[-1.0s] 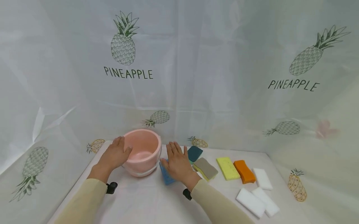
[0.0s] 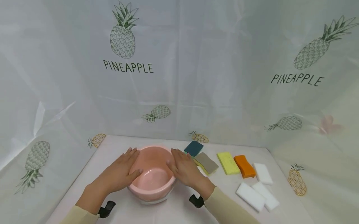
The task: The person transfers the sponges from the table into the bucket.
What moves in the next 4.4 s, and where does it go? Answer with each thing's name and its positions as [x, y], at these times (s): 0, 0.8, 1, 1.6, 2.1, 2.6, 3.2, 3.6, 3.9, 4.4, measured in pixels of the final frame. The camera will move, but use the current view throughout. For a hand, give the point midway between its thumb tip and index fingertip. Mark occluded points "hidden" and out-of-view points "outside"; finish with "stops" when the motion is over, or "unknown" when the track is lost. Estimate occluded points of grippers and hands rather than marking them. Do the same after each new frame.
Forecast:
pink plastic bucket: [152, 174] [152, 185] [153, 186] [153, 186] [154, 186] [156, 185] [172, 182] stops
light blue sponge: [174, 166] [174, 166] [174, 166] [177, 164] [179, 164] [181, 157] [194, 146] [191, 144] [180, 158] [172, 171]
left hand: [139, 162] [134, 172] [134, 172] [133, 172] [134, 171] [135, 170] [153, 169] stops
right hand: [169, 157] [179, 173] [187, 165] [182, 172] [183, 171] [186, 163] [203, 151] [201, 150] [190, 162] [182, 173]

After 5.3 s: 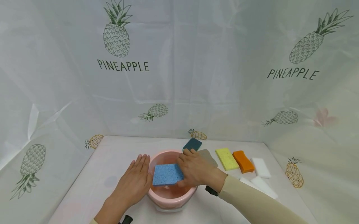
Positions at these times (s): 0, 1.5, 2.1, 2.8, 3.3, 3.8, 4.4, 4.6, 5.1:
light blue sponge: [169, 174] [173, 188] stops
yellow sponge: [227, 159] [227, 159] [227, 159] [228, 158] [228, 158] [228, 154] [221, 146] [215, 144] [194, 146]
right hand: [176, 175] [227, 151] [232, 164] [233, 167] [233, 165] [236, 163] [231, 154] [225, 151] [203, 152]

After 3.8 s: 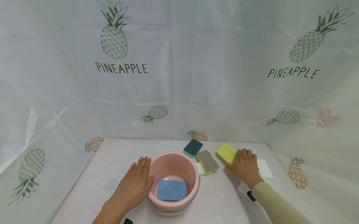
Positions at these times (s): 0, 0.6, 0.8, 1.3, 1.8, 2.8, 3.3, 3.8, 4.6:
yellow sponge: [229, 155] [221, 147] [216, 146] [194, 149] [176, 164] [169, 177] [169, 177] [170, 188] [170, 188]
right hand: [237, 165] [232, 155] [226, 153] [204, 154] [186, 169] [176, 180] [176, 181] [177, 178] [201, 155]

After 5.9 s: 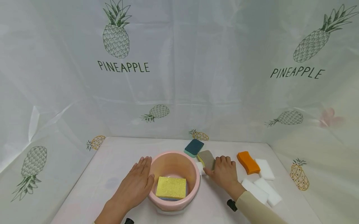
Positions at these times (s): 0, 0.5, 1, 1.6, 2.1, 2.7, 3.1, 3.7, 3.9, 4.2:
gray and yellow scouring sponge: [208, 161] [208, 160] [212, 158] [206, 150] [189, 153] [173, 169] [170, 173] [172, 181] stops
right hand: [214, 168] [215, 170] [219, 165] [215, 156] [198, 159] [180, 171] [177, 175] [176, 176] [177, 175] [181, 168]

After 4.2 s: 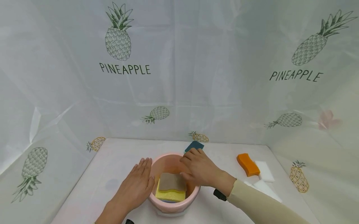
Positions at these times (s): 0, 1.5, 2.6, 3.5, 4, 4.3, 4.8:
dark teal scouring sponge: [195, 147] [193, 149] [196, 143] [205, 141] [201, 140] [189, 146] [175, 166]
right hand: [181, 169] [199, 146] [203, 145] [212, 144] [208, 143] [196, 149] [181, 169]

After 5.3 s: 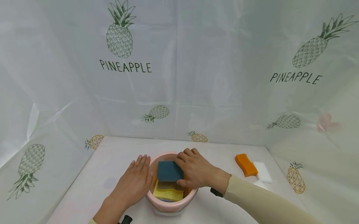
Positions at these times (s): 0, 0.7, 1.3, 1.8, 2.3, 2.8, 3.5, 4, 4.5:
white sponge: [203, 170] [203, 170] [203, 170] [203, 170] [203, 170] [203, 169] [203, 169] [203, 168] [207, 161]
right hand: [175, 173] [175, 175] [177, 173] [203, 152] [208, 165] [204, 172] [204, 172] [206, 171] [213, 164]

